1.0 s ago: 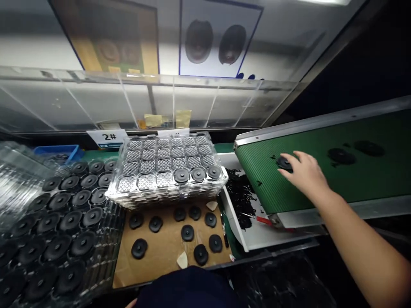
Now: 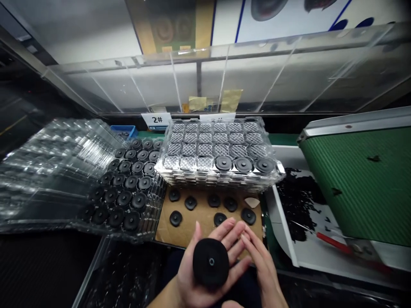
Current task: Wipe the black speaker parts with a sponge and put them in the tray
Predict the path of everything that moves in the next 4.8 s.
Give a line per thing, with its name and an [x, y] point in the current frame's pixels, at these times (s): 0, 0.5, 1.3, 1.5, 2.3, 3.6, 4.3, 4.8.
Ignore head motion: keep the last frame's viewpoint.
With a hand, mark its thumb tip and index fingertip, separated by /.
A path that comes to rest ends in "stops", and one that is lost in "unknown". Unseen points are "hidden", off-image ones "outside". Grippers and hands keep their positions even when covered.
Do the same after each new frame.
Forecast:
black speaker part: [211, 262] [192, 270] [190, 270] [189, 284] [173, 246] [204, 266] [205, 261] [223, 275]
cream triangular sponge: [212, 243] [212, 243] [212, 243] [212, 243] [209, 243] [192, 236] [193, 233] [208, 252]
left hand: [199, 221]/[232, 219] [192, 229]/[218, 221] [184, 238]/[202, 229] [183, 258]/[206, 270] [168, 252]/[174, 233] [203, 264]/[204, 233] [213, 262]/[212, 233] [229, 276]/[224, 257]
right hand: [225, 296]/[244, 239] [206, 296]/[222, 245] [196, 294]/[196, 250] outside/[188, 266] [205, 239]/[206, 237] [207, 258]/[194, 255] [215, 256]/[199, 250] [217, 251]/[204, 259]

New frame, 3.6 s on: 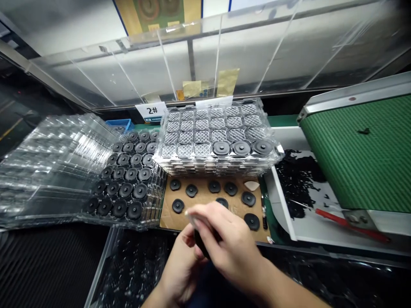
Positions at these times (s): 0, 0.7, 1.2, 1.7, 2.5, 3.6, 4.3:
black speaker part: [201, 242] [201, 241] [218, 253] [223, 256] [218, 217] [212, 223] [217, 221]
cream triangular sponge: [191, 218] [191, 213] [207, 229] [226, 241] [244, 252] [237, 280] [210, 230]
left hand: [201, 242]/[204, 215] [211, 239]/[211, 215] [228, 250]/[222, 234] [237, 250]/[234, 238] [207, 216]/[213, 204] [203, 220]/[209, 211] [210, 229]/[211, 212]
right hand: [205, 236]/[192, 233] [212, 233]/[195, 227] [214, 227]/[201, 236] [225, 230]/[211, 231] [243, 248]/[234, 239] [239, 275]/[223, 258] [230, 239]/[213, 223]

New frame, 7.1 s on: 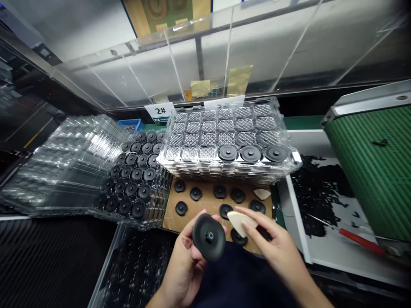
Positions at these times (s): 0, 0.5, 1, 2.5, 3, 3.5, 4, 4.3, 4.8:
black speaker part: [209, 237] [205, 230] hidden [201, 236] [189, 238] [208, 300] [191, 264] [188, 250] [207, 252]
cream triangular sponge: [240, 222] hidden [209, 234] hidden [176, 240] [162, 267] [206, 226] stops
left hand: [210, 250]/[204, 213] [197, 245]/[204, 217] unknown
right hand: [241, 221]/[233, 211] [216, 246]/[199, 234] [223, 235]/[205, 234] [235, 242]/[225, 216] [211, 250]/[193, 244] [200, 267]/[187, 274] [205, 225]/[204, 220] [209, 227]/[208, 223] [228, 228]/[225, 226]

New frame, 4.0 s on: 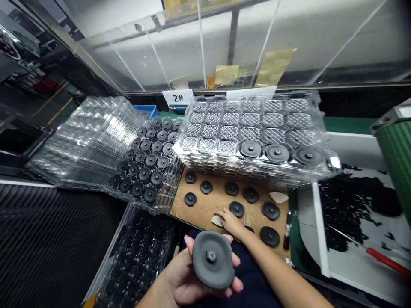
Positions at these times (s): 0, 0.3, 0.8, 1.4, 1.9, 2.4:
black speaker part: [213, 259] [208, 245] [231, 250] [224, 270] [228, 262] [222, 249]
left hand: [187, 236]/[226, 238] [190, 221]/[224, 230] [238, 276]/[205, 214] [238, 305]/[212, 213] [236, 302]/[215, 217] [229, 269]/[208, 220]
right hand: [213, 219]/[212, 214] [219, 222]/[218, 218] [248, 228]/[242, 225] [241, 282]/[241, 276] [243, 272]/[247, 273] [244, 259]/[242, 263]

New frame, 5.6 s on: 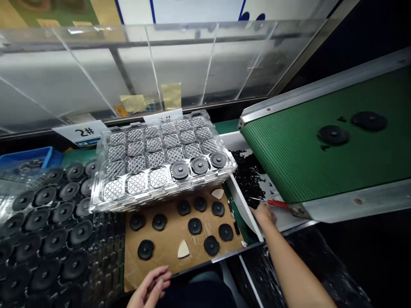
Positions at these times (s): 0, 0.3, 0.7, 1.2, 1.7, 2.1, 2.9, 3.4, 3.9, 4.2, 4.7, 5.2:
black speaker part: hidden [259, 208] [260, 205] [202, 294] [175, 306] [180, 293] [164, 274] [146, 286] [138, 295] [155, 300] [157, 295] outside
cream triangular sponge: [183, 250] [183, 250] [183, 250] hidden hidden hidden hidden [178, 255] [174, 243] outside outside [178, 242]

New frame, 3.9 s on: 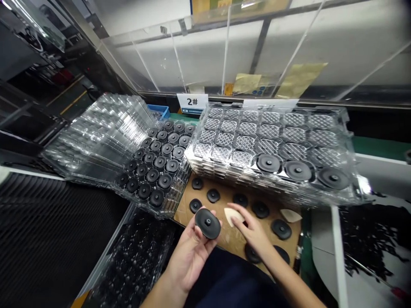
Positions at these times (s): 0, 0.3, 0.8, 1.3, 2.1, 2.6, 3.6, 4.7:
black speaker part: [207, 223] [222, 236] [231, 234] [243, 250] [252, 279] [238, 245] [241, 259] hidden
cream triangular sponge: [232, 216] [225, 253] [221, 243] [261, 216] [272, 229] [280, 239] [263, 236] [231, 235]
left hand: [201, 225]/[205, 210] [234, 245]/[224, 216] [240, 251]/[235, 224] [247, 253]/[249, 221] [264, 267]/[263, 245] [250, 261]/[237, 221] [250, 272]/[245, 229] unknown
right hand: [227, 215]/[225, 208] [231, 253]/[216, 245] [252, 261]/[236, 247] [268, 212]/[254, 203] [287, 265]/[254, 258] [282, 244]/[270, 225] [270, 232]/[255, 222] [282, 253]/[254, 238]

